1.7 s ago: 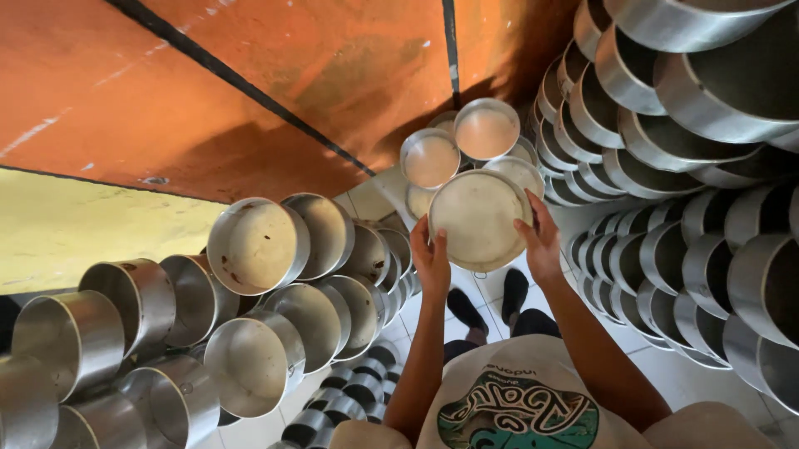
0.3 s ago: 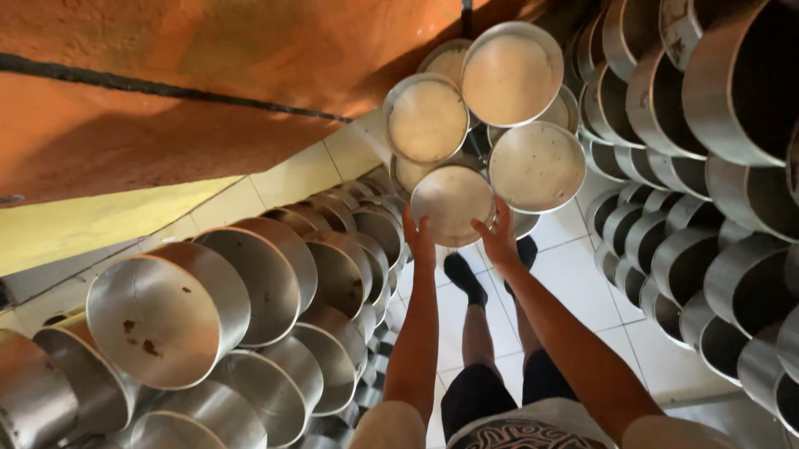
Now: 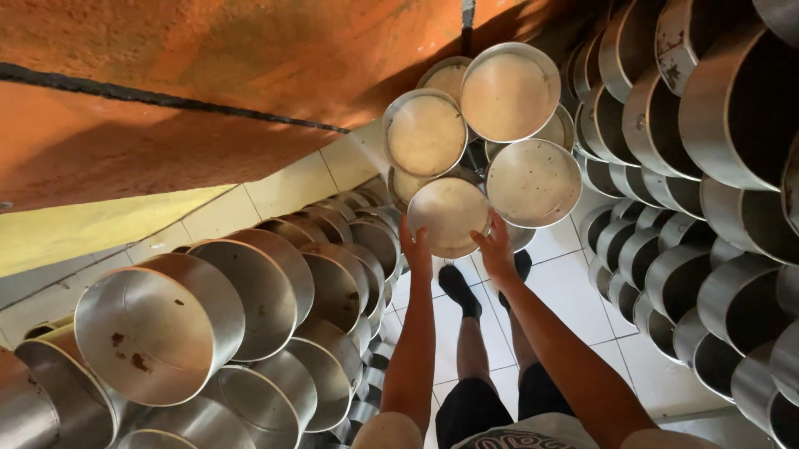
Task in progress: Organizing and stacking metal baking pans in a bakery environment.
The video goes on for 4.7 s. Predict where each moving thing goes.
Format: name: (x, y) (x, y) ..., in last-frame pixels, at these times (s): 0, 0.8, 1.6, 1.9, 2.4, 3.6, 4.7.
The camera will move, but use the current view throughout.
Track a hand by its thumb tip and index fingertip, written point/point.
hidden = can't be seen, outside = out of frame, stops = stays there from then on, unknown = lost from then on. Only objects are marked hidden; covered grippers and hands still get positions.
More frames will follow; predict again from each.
round metal baking pan: (448, 217) (424, 223) stops
left hand: (423, 229)/(405, 214) (419, 231)/(401, 221) (428, 339)/(425, 333) (414, 353)/(410, 350) (390, 380)/(391, 374) outside outside
right hand: (473, 233)/(486, 207) (477, 244)/(483, 232) (532, 310)/(532, 310) (525, 310)/(525, 309) (493, 324)/(489, 324) (324, 393)/(322, 390) (192, 438)/(188, 418)

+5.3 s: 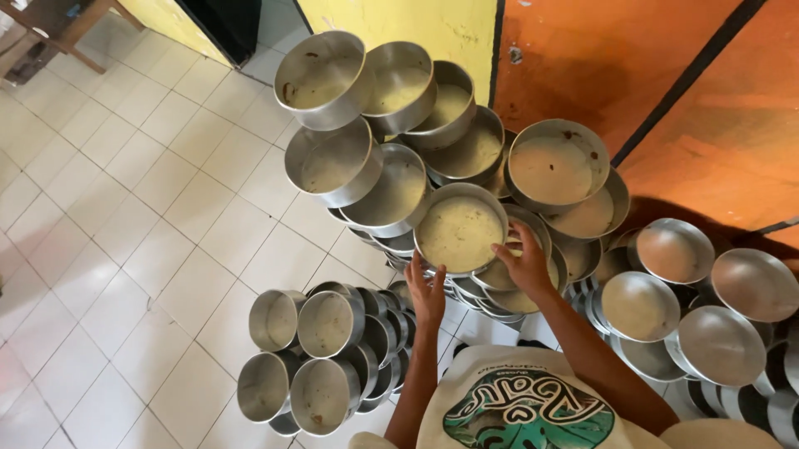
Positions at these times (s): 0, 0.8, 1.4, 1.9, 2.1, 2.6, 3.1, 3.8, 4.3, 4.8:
left hand: (442, 267)/(418, 249) (445, 270)/(422, 252) (447, 272)/(425, 254) (442, 270)/(421, 253) (441, 269)/(418, 252) (437, 269)/(414, 250) (437, 266)/(415, 248) (381, 274)/(366, 260) (349, 267)/(333, 256) (322, 250)/(299, 239)
right hand: (494, 247)/(509, 222) (492, 251)/(509, 223) (497, 253)/(513, 225) (491, 249)/(507, 221) (491, 248)/(506, 219) (486, 245)/(499, 217) (488, 241)/(501, 218) (492, 235)/(508, 214) (479, 209)/(490, 192) (470, 196)/(478, 176)

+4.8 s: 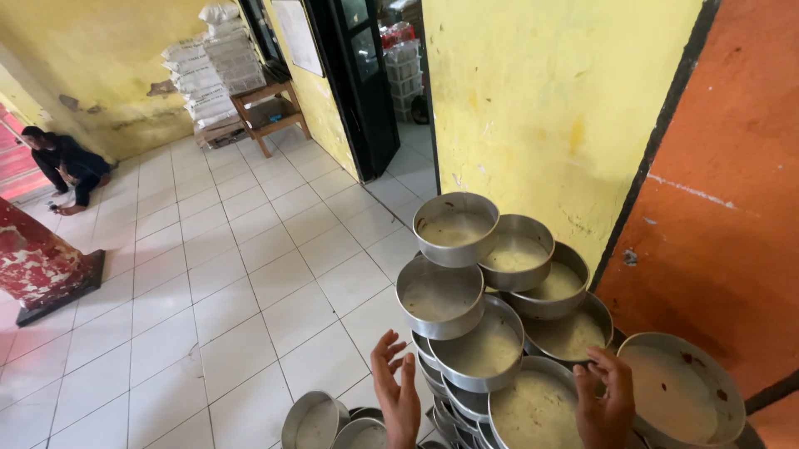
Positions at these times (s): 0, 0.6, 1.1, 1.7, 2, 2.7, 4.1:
round metal baking pan with brown spots: (456, 228) (456, 228) (460, 231) (462, 226) (461, 226) (493, 232) outside
left hand: (409, 353)/(391, 332) (387, 259)/(387, 245) (415, 213)/(396, 212) (434, 218)/(410, 208) (436, 212)/(404, 205) (444, 216)/(445, 233) outside
right hand: (579, 369)/(595, 351) (535, 305)/(542, 280) (500, 215)/(525, 203) (486, 224)/(507, 212) (484, 225)/(510, 212) (528, 225)/(537, 212) outside

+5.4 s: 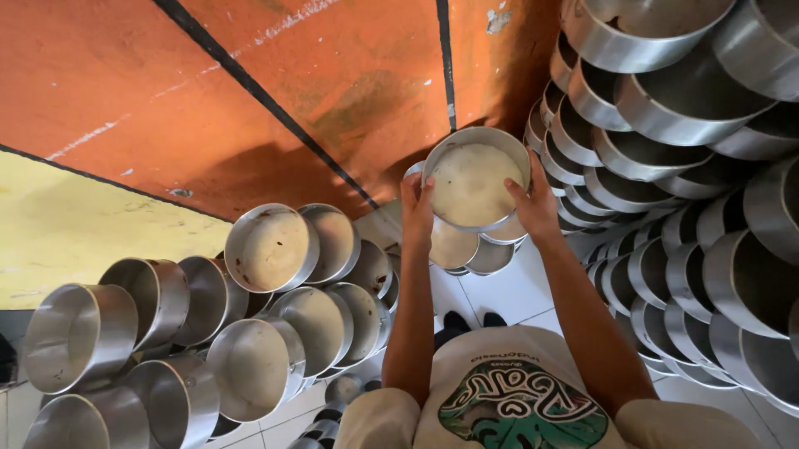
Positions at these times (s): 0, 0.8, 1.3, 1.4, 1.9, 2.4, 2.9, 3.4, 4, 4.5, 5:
round metal baking pan with brown spots: (477, 180) (463, 204) (458, 197) (455, 192) (453, 165) (455, 159) (465, 152) (459, 169) stops
left hand: (430, 181)/(424, 175) (426, 211)/(405, 192) (421, 196)/(403, 183) (419, 187)/(404, 174) (410, 155)/(408, 155) (410, 151)/(408, 152) (421, 155)/(414, 155) (428, 209)/(420, 204) (433, 255)/(431, 250) (442, 269)/(441, 265) (439, 292)/(439, 289)
right hand: (507, 182)/(527, 150) (477, 194)/(488, 176) (467, 179)/(476, 163) (466, 173)/(475, 157) (457, 150)/(465, 133) (457, 143)/(463, 125) (469, 144)/(481, 125) (485, 185)/(494, 167) (504, 227)/(502, 221) (534, 225)/(528, 223) (522, 248)/(518, 246)

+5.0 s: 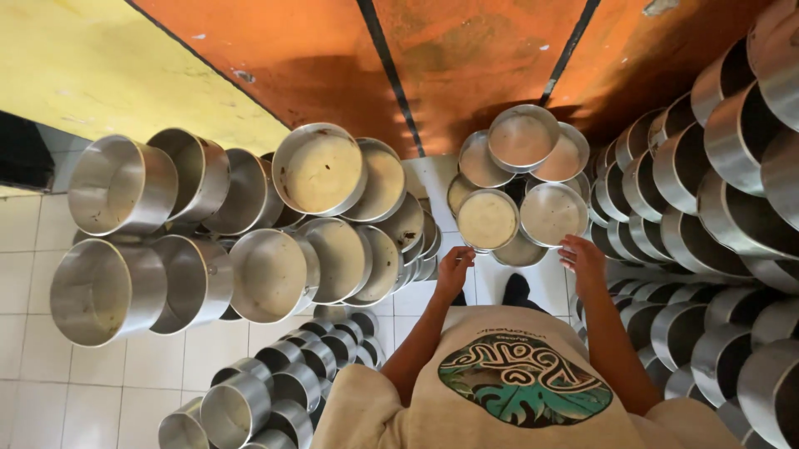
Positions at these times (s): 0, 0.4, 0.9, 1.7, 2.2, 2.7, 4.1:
left hand: (471, 253)/(472, 250) (458, 263)/(459, 257) (432, 279)/(438, 276) (428, 299)/(433, 291) (391, 327)/(395, 317) (343, 352)/(346, 342) (242, 412)/(241, 402)
right hand: (572, 239)/(567, 235) (554, 254)/(547, 249) (519, 261)/(512, 259) (508, 254)/(501, 255) (477, 254)/(470, 255) (439, 271)/(433, 270) (266, 333)/(262, 333)

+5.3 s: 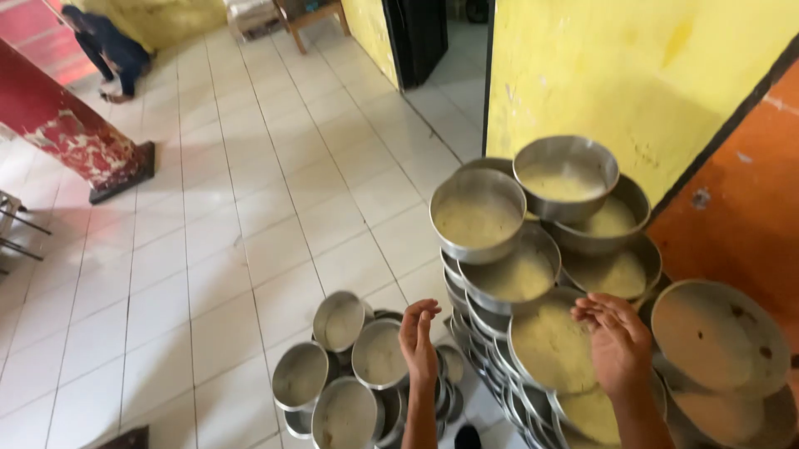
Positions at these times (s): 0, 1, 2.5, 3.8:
round metal baking pan with crumbs: (478, 215) (474, 225) (529, 244) outside
left hand: (424, 312)/(432, 304) (436, 219)/(417, 201) (488, 241)/(475, 205) outside
right hand: (607, 315)/(595, 294) (522, 235)/(548, 213) (582, 266)/(605, 235) outside

